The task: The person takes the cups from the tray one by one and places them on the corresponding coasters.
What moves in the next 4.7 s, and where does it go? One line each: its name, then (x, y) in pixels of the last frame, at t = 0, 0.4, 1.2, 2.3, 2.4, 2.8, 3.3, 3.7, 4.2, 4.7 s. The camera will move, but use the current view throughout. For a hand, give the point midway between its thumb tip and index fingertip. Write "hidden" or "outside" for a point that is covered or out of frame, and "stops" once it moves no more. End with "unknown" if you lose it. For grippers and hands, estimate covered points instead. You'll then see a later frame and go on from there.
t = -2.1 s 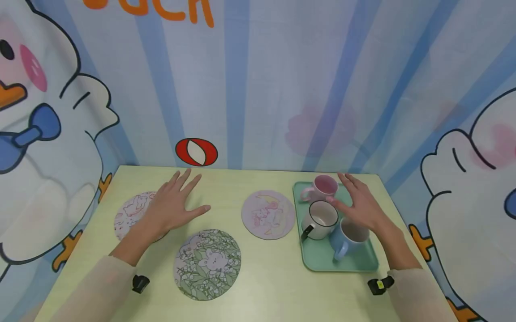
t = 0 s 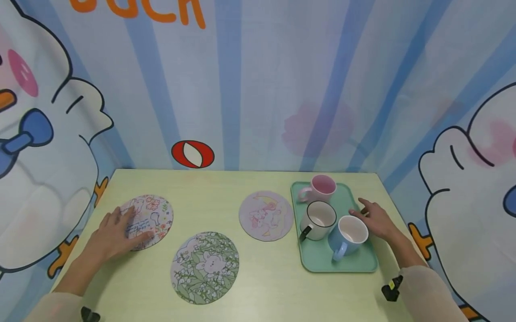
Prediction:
white coaster with colorful doodles: (145, 222) (145, 221) (144, 221) (156, 217) (158, 216) (164, 213) (172, 212) (180, 210) (187, 208) (193, 207)
left hand: (150, 217) (148, 219) (146, 225) (163, 220) (166, 219) (170, 216) (180, 214) (188, 212) (194, 212) (200, 211)

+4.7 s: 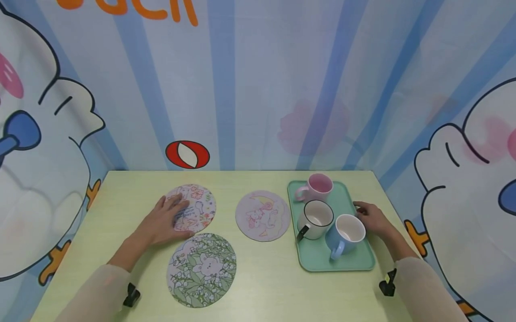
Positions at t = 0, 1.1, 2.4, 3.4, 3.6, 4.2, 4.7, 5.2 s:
left hand: (196, 212) (195, 214) (210, 238) (217, 265) (217, 270) (220, 273) (225, 273) (230, 275)

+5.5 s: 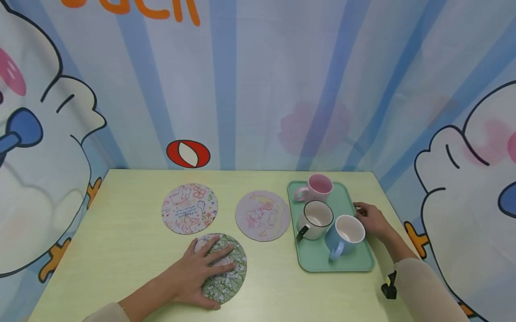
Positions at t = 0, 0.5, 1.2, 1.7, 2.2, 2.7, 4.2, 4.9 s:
left hand: (231, 275) (234, 275) (234, 274) (233, 273) (237, 259) (247, 232) (270, 194) (282, 188)

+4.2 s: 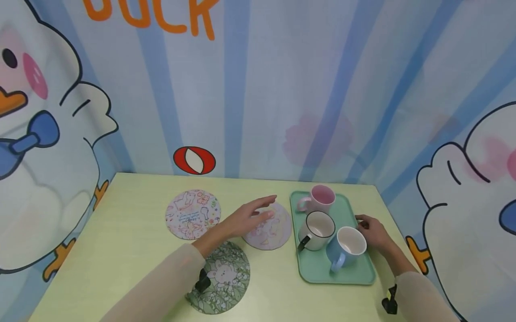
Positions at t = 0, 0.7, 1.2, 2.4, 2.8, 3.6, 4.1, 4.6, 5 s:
left hand: (273, 201) (285, 197) (292, 195) (299, 194) (301, 198) (299, 203) stops

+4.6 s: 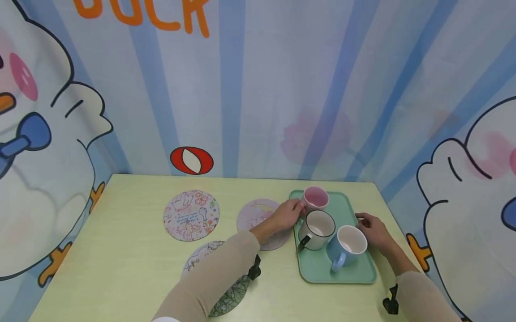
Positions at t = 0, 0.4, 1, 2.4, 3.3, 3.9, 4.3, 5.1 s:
pink mug: (314, 201) (314, 200) (309, 193) (281, 197) (252, 199) (231, 192) (221, 190) (196, 188)
left hand: (300, 204) (300, 203) (296, 195) (268, 200) (240, 202) (220, 197) (211, 197) (190, 196)

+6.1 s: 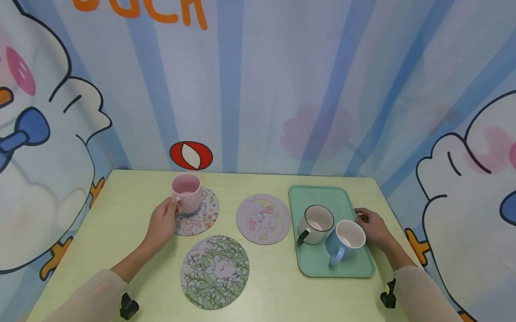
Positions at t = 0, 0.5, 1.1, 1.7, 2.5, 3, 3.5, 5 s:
left hand: (183, 200) (183, 203) (184, 204) (185, 207) (184, 206) (174, 200) (170, 183) (208, 170)

